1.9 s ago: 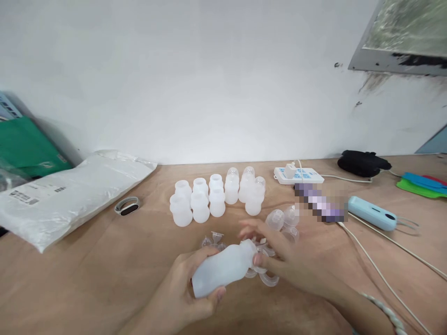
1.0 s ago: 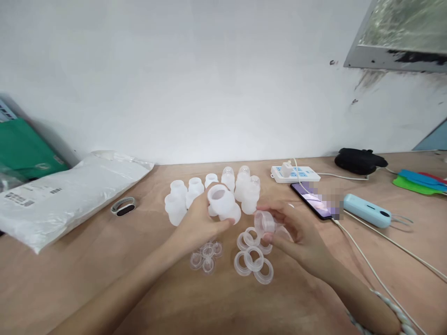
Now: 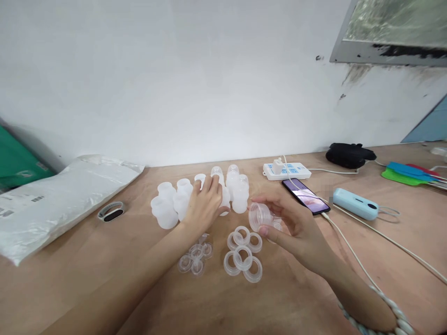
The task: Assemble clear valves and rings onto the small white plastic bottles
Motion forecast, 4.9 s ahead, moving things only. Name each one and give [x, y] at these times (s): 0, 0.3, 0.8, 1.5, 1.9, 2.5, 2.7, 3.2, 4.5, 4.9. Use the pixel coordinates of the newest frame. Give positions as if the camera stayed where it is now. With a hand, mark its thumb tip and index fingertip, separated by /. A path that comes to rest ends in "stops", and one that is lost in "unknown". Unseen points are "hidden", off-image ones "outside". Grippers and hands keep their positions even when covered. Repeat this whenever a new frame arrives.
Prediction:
white plastic bottle: [217, 177] [217, 177] [217, 177] [217, 177] [217, 177] [217, 177] [217, 177] [217, 177] [196, 292] [199, 283]
translucent screw ring: [258, 217] [256, 219] [239, 232] [274, 217] [272, 223] [256, 251] [255, 251] [246, 250] stops
clear valve nipple: [272, 221] [271, 223] [250, 231] [212, 258] [173, 245] [179, 251] [179, 251] [180, 252] [174, 251] [174, 251]
clear dome cap: [217, 171] [217, 171] [217, 171] [217, 171] [217, 171] [217, 171] [217, 171] [217, 171] hidden [274, 225]
left hand: [225, 204]/[220, 191] [222, 202]/[220, 185] [239, 230]/[244, 240] [214, 250]/[203, 271] [171, 242]/[172, 253] [169, 249]/[179, 246] [169, 247]/[178, 244] [170, 248]/[178, 246] [198, 309]/[196, 273] unknown
right hand: [254, 227]/[252, 203] [253, 226]/[251, 204] [235, 245]/[242, 232] [272, 226]/[269, 204] [273, 230]/[266, 214] [261, 256]/[252, 249] [262, 253]/[252, 251] [253, 230]/[240, 225] unknown

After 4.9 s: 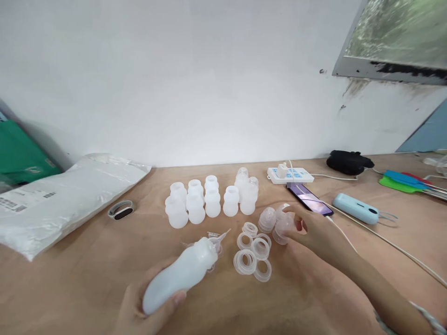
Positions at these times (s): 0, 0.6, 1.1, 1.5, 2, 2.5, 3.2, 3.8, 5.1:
white plastic bottle: [219, 279] [223, 268] [218, 259] [217, 263] [217, 267] [213, 257] [227, 190] [226, 185] [226, 185]
translucent screw ring: [248, 262] [249, 255] [242, 247] [243, 249] [245, 253] [249, 264] [239, 213] [231, 218] [268, 208]
clear valve nipple: [256, 256] [254, 248] [252, 241] [253, 242] [256, 249] [260, 265] [241, 214] [234, 218] [198, 239]
right hand: [288, 226]/[287, 214] [239, 246]/[245, 257] [244, 262]/[238, 226] [242, 269]/[237, 230] [245, 262]/[237, 243] [246, 283]/[238, 255] [235, 217]/[237, 212] [230, 230]/[229, 211] [267, 219]/[262, 199]

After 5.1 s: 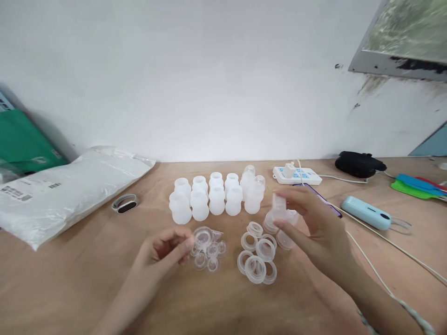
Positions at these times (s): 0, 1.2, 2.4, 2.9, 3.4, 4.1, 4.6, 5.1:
white plastic bottle: [254, 197] [254, 197] [220, 296] [211, 275] [218, 286] [214, 282] [199, 269] [245, 230]
translucent screw ring: [279, 208] [273, 257] hidden [278, 257] stops
translucent screw ring: hidden hidden [243, 273] [228, 252] [239, 266] [238, 267] [261, 237] [281, 241]
clear valve nipple: hidden hidden [253, 265] [237, 241] [248, 263] [249, 264] [274, 239] [294, 237]
clear dome cap: [260, 181] [260, 181] [273, 241] [289, 232] stops
left hand: [198, 242]/[196, 249] [196, 240]/[195, 248] [213, 310]/[219, 262] [207, 286]/[208, 247] [224, 298]/[226, 258] [218, 299]/[221, 258] [200, 282]/[202, 243] [214, 295]/[210, 233]
right hand: [276, 219]/[272, 198] [257, 230]/[255, 236] [272, 230]/[281, 235] [287, 230]/[292, 221] [229, 286]/[238, 273] [238, 301]/[230, 244] [262, 256]/[257, 220] [276, 248]/[265, 226]

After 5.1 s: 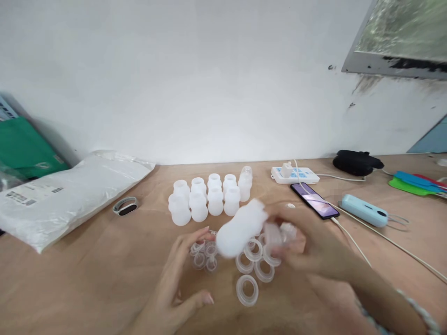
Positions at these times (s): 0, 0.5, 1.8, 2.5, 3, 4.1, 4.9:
white plastic bottle: [241, 229] [250, 198] stops
translucent screw ring: [275, 238] [262, 195] [235, 259] [243, 271] [267, 228] [259, 238] [254, 270]
clear valve nipple: [288, 234] hidden [245, 260] [253, 269] [215, 247] [216, 237] [212, 235]
left hand: [211, 292]/[207, 233] [204, 277]/[203, 237] [241, 255]/[240, 272] [257, 268]/[259, 275] [213, 243]/[213, 258] [219, 255]/[222, 257] [245, 312]/[252, 289]
right hand: [271, 245]/[260, 224] [259, 202]/[260, 200] [242, 272]/[236, 265] [240, 291]/[236, 260] [266, 241]/[264, 216] [265, 246]/[250, 239] [251, 239]/[248, 229]

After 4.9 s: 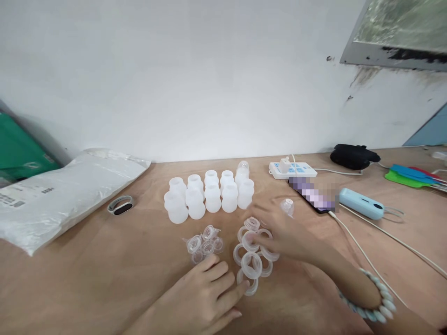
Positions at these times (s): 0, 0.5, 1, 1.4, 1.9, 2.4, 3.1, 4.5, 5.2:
white plastic bottle: [242, 175] [241, 176] [248, 182] [224, 267] [209, 273] [216, 264] [217, 271] [214, 267] [249, 171]
translucent screw ring: hidden hidden [272, 168] [244, 243] [227, 239] [237, 244] [242, 254] [250, 255] [263, 164]
clear valve nipple: hidden hidden hidden [254, 236] [235, 224] [245, 235] [251, 249] [260, 255] hidden
clear dome cap: [243, 167] [243, 167] [283, 165] [254, 235] [302, 182] [269, 214] stops
left hand: [243, 308]/[250, 285] [231, 292]/[240, 279] unknown
right hand: [248, 235]/[245, 225] [240, 170]/[246, 167] [276, 167]/[274, 171] [240, 244]/[252, 247] [295, 188]/[295, 179] [262, 214]/[260, 207] [241, 268]/[231, 229] [231, 268]/[240, 266] [256, 166]/[265, 169]

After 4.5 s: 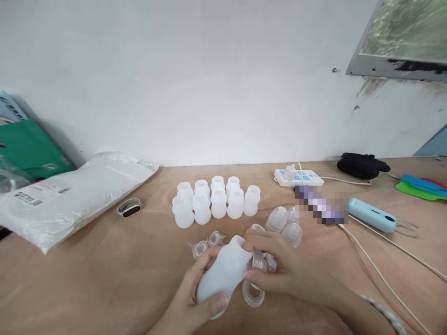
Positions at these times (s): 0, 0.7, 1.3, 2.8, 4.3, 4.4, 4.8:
white plastic bottle: [223, 274] [256, 178] [251, 182] stops
translucent screw ring: [259, 263] [270, 171] [267, 171] [254, 271] [265, 235] [263, 234] [258, 225]
clear valve nipple: [270, 263] hidden hidden [222, 292] [187, 274] stops
left hand: [225, 298]/[232, 254] [213, 284]/[210, 243] [208, 278]/[212, 246] [222, 275]/[215, 302] [184, 244]/[181, 243] stops
right hand: [240, 276]/[249, 274] [264, 173]/[273, 176] [256, 175]/[255, 173] [247, 295]/[251, 256] [266, 244]/[263, 235] [263, 241]/[261, 233] [259, 231]/[256, 226]

